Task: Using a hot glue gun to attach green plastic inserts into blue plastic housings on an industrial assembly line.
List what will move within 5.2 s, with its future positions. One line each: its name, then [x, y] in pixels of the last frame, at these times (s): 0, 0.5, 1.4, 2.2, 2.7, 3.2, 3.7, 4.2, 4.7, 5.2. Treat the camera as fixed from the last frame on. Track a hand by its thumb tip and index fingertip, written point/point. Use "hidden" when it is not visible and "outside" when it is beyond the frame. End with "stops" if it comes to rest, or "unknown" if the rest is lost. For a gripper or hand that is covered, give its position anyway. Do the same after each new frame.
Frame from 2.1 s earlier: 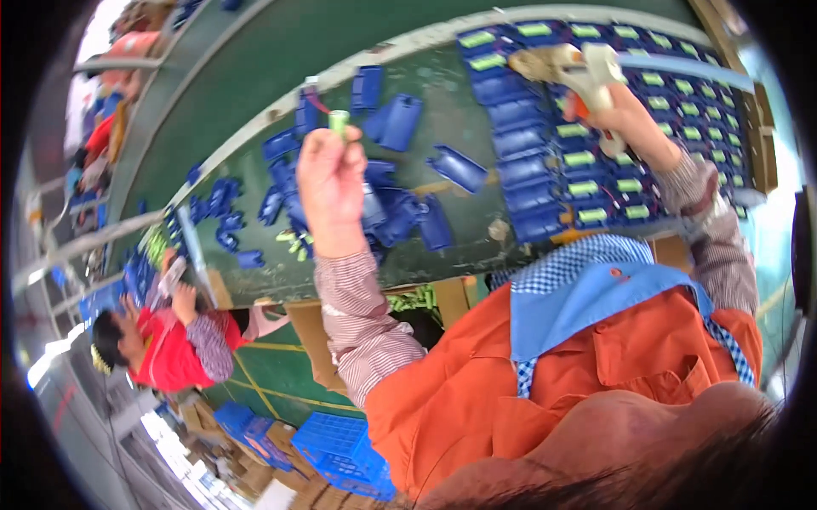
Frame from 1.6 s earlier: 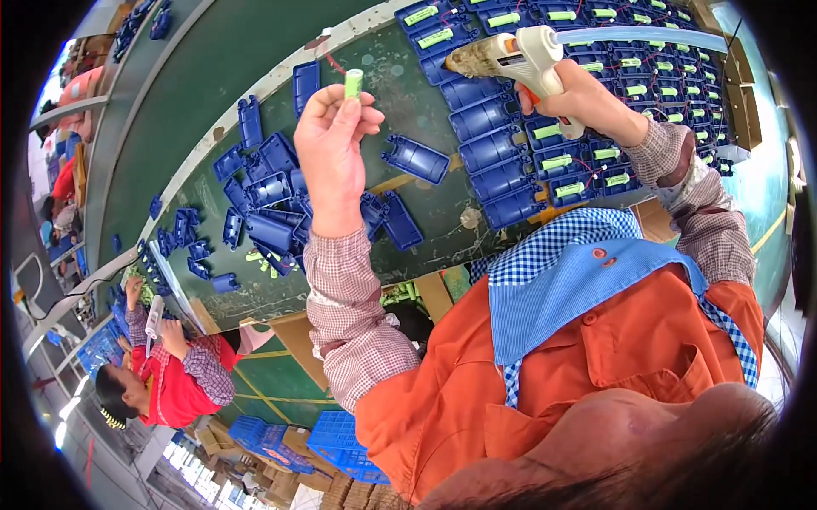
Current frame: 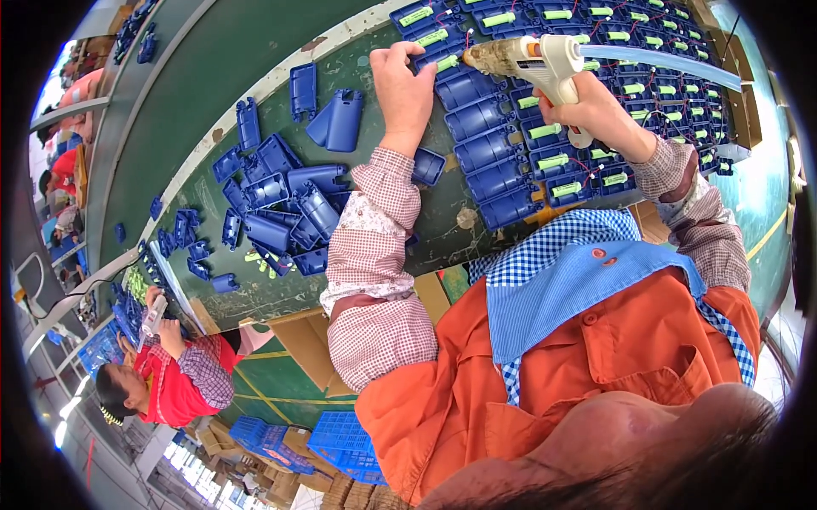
white hot glue gun: [543, 61] [540, 52] [538, 55] [534, 64] [532, 55] [528, 71] [529, 94] [548, 86] [556, 92] [560, 93]
green cylindrical insert with wires: hidden hidden [233, 264] [230, 236] [273, 194] [296, 172] [391, 112] [446, 86] [464, 87] [465, 87]
left hand: [432, 68]/[421, 55] [318, 189]/[305, 181] [239, 259]/[231, 262] [247, 230]/[252, 250] [301, 182]/[294, 213] [319, 176]/[304, 168] [390, 125]/[382, 115] [445, 94]/[436, 86] [459, 91]/[453, 87] [459, 91]/[451, 83]
right hand: [553, 116]/[540, 100] [559, 103]/[537, 88] [556, 104]/[531, 86] [558, 115]/[536, 96] [558, 102]/[534, 83] [548, 120]/[529, 103] [544, 146]/[533, 131] [558, 139]/[548, 123] [562, 144]/[552, 131] [567, 148]/[555, 130]

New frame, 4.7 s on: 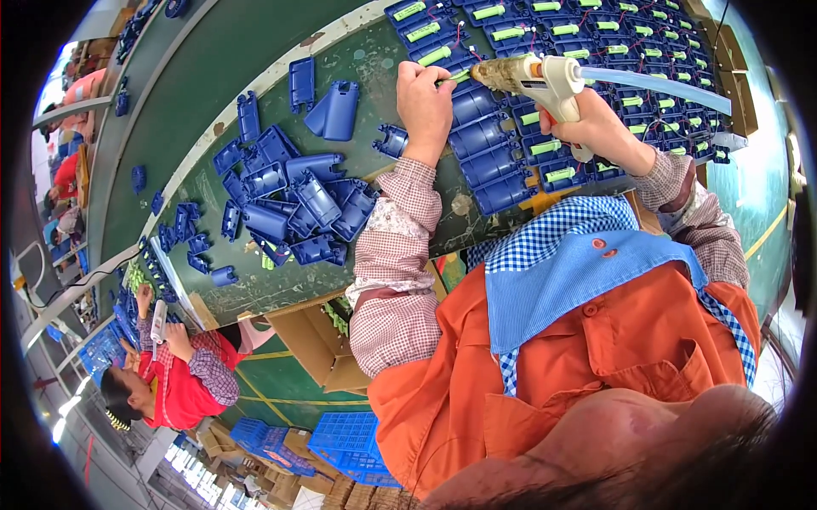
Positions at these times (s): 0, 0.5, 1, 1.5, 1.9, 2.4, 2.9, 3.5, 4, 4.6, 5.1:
white hot glue gun: [546, 79] [550, 81] [550, 76] [552, 77] [547, 74] [552, 91] [527, 110] [560, 113] stops
green cylindrical insert with wires: hidden hidden hidden [267, 253] [252, 251] [232, 262] [356, 172] [465, 106] [470, 104] [468, 104] [465, 110]
left hand: [452, 82]/[446, 78] [452, 82]/[444, 74] [355, 160]/[343, 151] [276, 260]/[267, 256] [259, 256]/[251, 257] [239, 260]/[231, 257] [363, 173]/[355, 164] [468, 112]/[460, 104] [468, 110]/[465, 103] [460, 108]/[458, 98] [409, 150]/[401, 138]
right hand: [553, 129]/[544, 118] [559, 134]/[547, 116] [561, 127]/[542, 110] [566, 126]/[543, 105] [563, 126]/[539, 102] [566, 145]/[544, 126] [544, 157]/[535, 143] [569, 163]/[561, 150] [560, 158]/[548, 136] [564, 161]/[553, 134] [570, 162]/[549, 140]

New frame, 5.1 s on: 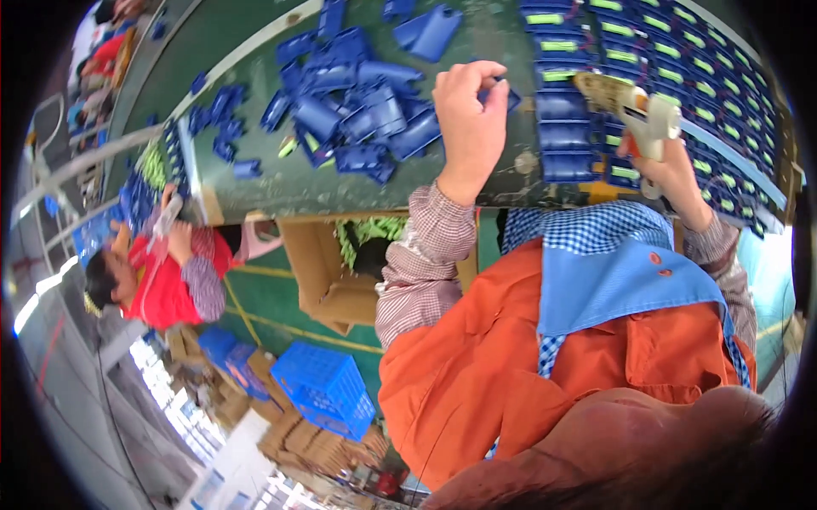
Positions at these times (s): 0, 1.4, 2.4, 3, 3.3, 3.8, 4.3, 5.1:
white hot glue gun: [642, 112] [642, 112] [619, 136] [644, 152] [640, 140] [641, 146] [646, 138] [641, 132]
green cylindrical insert with wires: hidden [267, 154] [509, 91] [562, 105] stops
left hand: [498, 90]/[496, 75] [275, 152]/[269, 150] [503, 101]/[495, 88] [548, 110]/[547, 100] [550, 113]/[552, 102] [535, 107]/[540, 94] [315, 170]/[311, 165] [331, 164]/[319, 159]
right hand: [639, 163]/[626, 136] [643, 167]/[631, 140] [618, 181]/[611, 159] [637, 196]/[632, 170] [632, 181]/[629, 154] [634, 188]/[627, 163] [644, 185]/[632, 140] [642, 177]/[628, 146]

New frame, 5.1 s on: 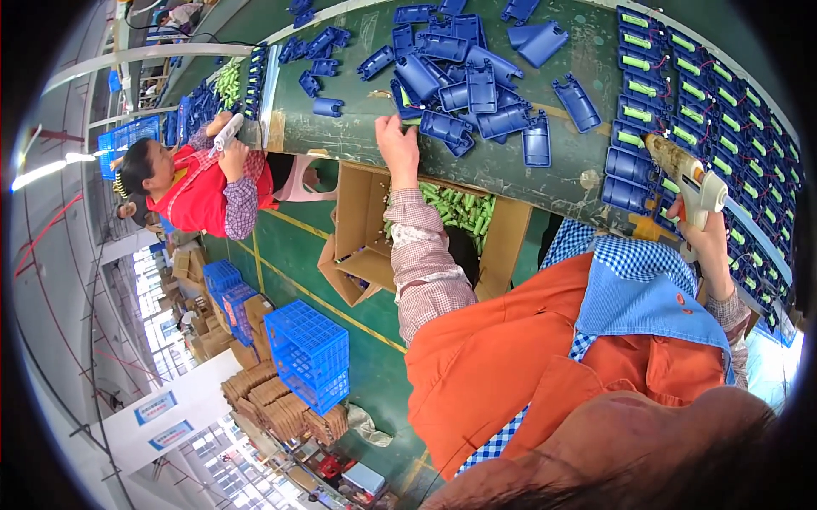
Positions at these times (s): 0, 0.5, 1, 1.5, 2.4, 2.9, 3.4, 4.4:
white hot glue gun: [694, 186] [697, 185] [688, 185] [686, 190] [688, 200] [680, 216] [681, 215] [687, 230]
green cylindrical insert with wires: hidden [361, 130] [388, 102] [470, 92] [559, 114] [582, 131] [611, 149] [626, 165]
left hand: [411, 128]/[402, 119] [369, 130]/[367, 120] [391, 109]/[377, 114] [453, 93]/[450, 103] [547, 122]/[546, 108] [574, 135]/[570, 128] [602, 156]/[598, 144] [615, 166]/[617, 154]
right hand: [686, 227]/[680, 196] [686, 228]/[682, 197] [678, 230]/[675, 210] [676, 238]/[674, 213] [676, 240]/[675, 224] [669, 255]/[665, 237] [669, 244]/[671, 223] [671, 261]/[674, 239]

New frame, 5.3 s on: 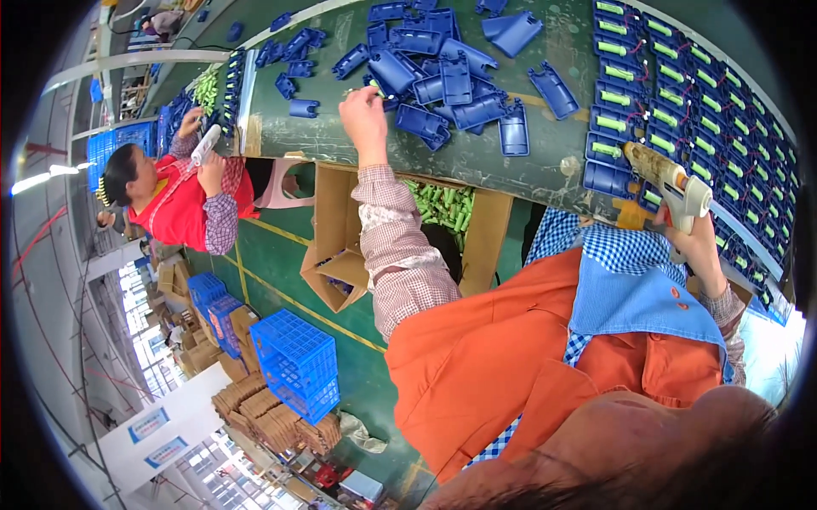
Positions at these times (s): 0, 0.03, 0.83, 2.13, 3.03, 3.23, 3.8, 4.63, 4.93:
white hot glue gun: [678, 189] [679, 188] [671, 183] [674, 185] [669, 197] [670, 196] [664, 204] [656, 221] [669, 225]
green cylindrical insert with wires: [375, 88] [375, 87] [373, 84] [477, 83] [515, 94] [524, 96] [545, 106] [571, 135] [583, 148]
left hand: [377, 98]/[375, 90] [378, 98]/[377, 90] [372, 89]/[368, 78] [478, 90]/[472, 78] [511, 104]/[507, 91] [518, 105]/[513, 93] [534, 115]/[531, 105] [562, 140]/[555, 129] [573, 152]/[569, 141]
right hand: [670, 230]/[665, 206] [669, 230]/[665, 205] [664, 228]/[660, 211] [667, 234]/[660, 205] [665, 244]/[659, 225] [665, 244]/[658, 224] [657, 232]/[651, 211] [654, 258]/[647, 244] [660, 254]/[658, 238]

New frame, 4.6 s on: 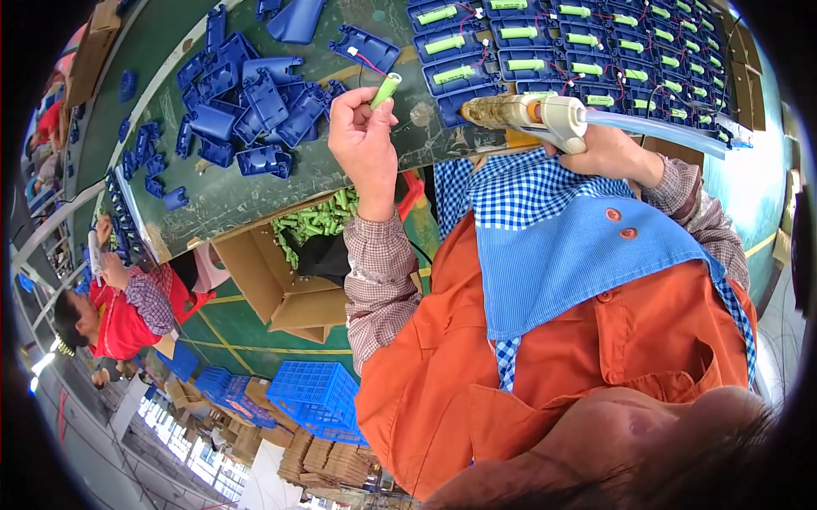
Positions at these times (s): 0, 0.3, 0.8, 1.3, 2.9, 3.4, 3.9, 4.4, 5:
white hot glue gun: [546, 119] [565, 115] [579, 128] [571, 115] [697, 76] hidden hidden hidden hidden
green cylindrical insert with wires: [386, 89] [410, 93] [459, 108] [465, 106] [480, 109] stops
left hand: [386, 98]/[373, 91] [407, 101]/[396, 93] [453, 115]/[448, 103] [459, 116]/[455, 104] [482, 126]/[433, 71] [480, 119]/[434, 64] [466, 117]/[427, 66] [449, 126]/[407, 73] [448, 132]/[408, 73]
right hand: [564, 160]/[549, 148] [569, 152]/[560, 134] [589, 169]/[570, 149] [574, 160]/[563, 140] [690, 124]/[679, 88] unknown

